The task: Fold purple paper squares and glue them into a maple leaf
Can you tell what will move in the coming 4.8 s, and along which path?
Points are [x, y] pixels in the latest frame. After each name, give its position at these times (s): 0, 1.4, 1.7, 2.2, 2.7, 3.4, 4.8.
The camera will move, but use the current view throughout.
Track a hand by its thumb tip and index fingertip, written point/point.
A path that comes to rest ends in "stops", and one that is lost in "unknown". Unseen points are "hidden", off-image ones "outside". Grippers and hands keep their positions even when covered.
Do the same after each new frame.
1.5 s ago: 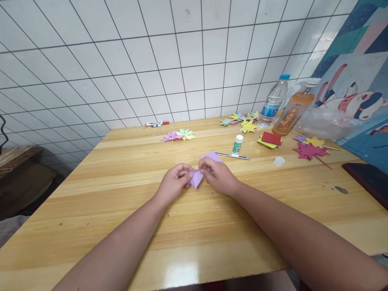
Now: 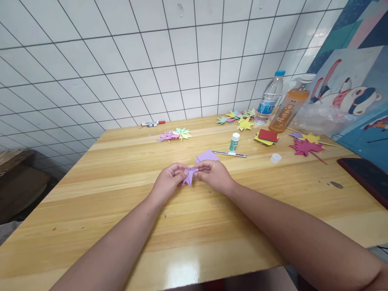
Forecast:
left hand: [191, 171]/[189, 170] [192, 173]/[192, 167] [190, 171]/[189, 164] [195, 175]/[192, 167] [197, 177]/[193, 164] [199, 177]/[194, 160] [196, 179]/[190, 157]
right hand: [194, 175]/[193, 169] [197, 177]/[191, 177] [195, 173]/[192, 177] [193, 176]/[196, 176] [193, 176]/[192, 175] [194, 168]/[195, 169] [193, 173]/[198, 174]

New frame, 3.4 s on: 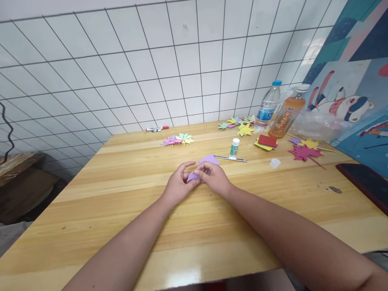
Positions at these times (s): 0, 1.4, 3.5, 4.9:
small folded purple paper leaf piece: [193, 177] [195, 179] [170, 167] [170, 167]
purple paper square: [209, 159] [209, 159] [205, 166] [192, 174]
left hand: [201, 180]/[196, 164] [198, 182]/[193, 161] [171, 170]/[167, 158] [193, 178]/[194, 175]
right hand: [196, 171]/[197, 173] [195, 176]/[200, 178] [210, 172]/[205, 162] [200, 181]/[194, 181]

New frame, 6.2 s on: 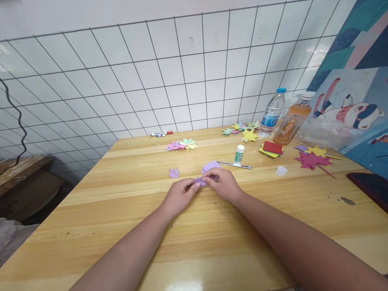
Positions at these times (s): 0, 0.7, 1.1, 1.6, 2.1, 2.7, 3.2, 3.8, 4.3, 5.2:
purple paper square: [200, 182] [202, 183] [202, 184] [203, 184] [203, 179] [197, 178] [197, 180] [200, 177] [198, 179] [203, 190]
left hand: [201, 185]/[203, 189] [202, 189]/[202, 191] [201, 188]/[198, 197] [200, 188]/[198, 197] [198, 185]/[197, 193] [194, 183]/[190, 192] [196, 185]/[192, 195] [194, 181]/[192, 190] [197, 185]/[199, 185] [200, 190]/[197, 197]
right hand: [204, 178]/[202, 179] [204, 178]/[202, 181] [204, 179]/[201, 181] [204, 178]/[200, 180] [199, 184]/[205, 184] [204, 177]/[207, 180] [202, 181]/[206, 187] [205, 177]/[209, 185] [203, 181]/[207, 186] [201, 184]/[200, 187]

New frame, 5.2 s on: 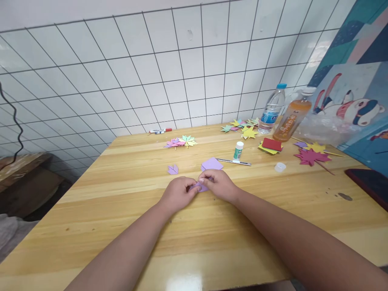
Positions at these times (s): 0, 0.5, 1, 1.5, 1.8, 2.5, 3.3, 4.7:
purple paper square: [202, 186] [197, 181] [195, 175] [194, 174] [195, 172] [200, 170] [199, 172] [197, 173]
left hand: [199, 187]/[195, 193] [193, 176]/[196, 188] [192, 177]/[196, 171] [193, 176]/[195, 173] [196, 179]/[196, 173] [198, 179]/[200, 183] [201, 180]/[200, 183] [199, 182]/[198, 185]
right hand: [200, 181]/[198, 183] [204, 175]/[201, 176] [205, 177]/[197, 179] [203, 182]/[195, 178] [199, 182]/[196, 180] [202, 171]/[204, 173] [202, 172]/[202, 175] [203, 169]/[207, 176]

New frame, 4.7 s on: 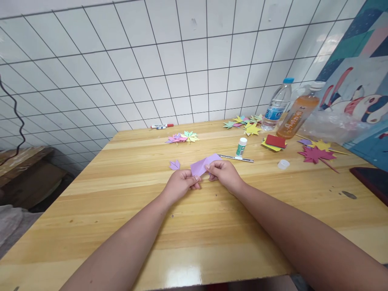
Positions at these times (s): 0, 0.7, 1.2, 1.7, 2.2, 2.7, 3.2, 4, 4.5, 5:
purple paper square: [199, 168] [207, 164] [207, 165] [206, 166] [208, 163] [208, 175] stops
right hand: [205, 165]/[209, 172] [207, 164]/[208, 166] [206, 165]/[208, 169] [205, 168]/[205, 170] [208, 164]/[210, 169] [206, 177]/[204, 171] [205, 175]/[201, 172] [211, 176]/[201, 177] stops

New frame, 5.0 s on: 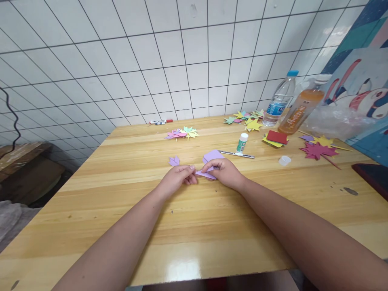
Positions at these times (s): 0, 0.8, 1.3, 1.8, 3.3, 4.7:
purple paper square: [206, 173] [207, 174] [206, 175] [205, 174] [206, 164] [200, 177]
left hand: [196, 167]/[198, 178] [197, 173]/[196, 180] [200, 173]/[199, 178] [199, 173]/[198, 179] [200, 172]/[199, 177] [201, 173]/[196, 170]
right hand: [210, 172]/[202, 172] [203, 168]/[204, 171] [203, 172]/[202, 173] [204, 169]/[203, 171] [206, 166]/[205, 156] [203, 172]/[203, 169]

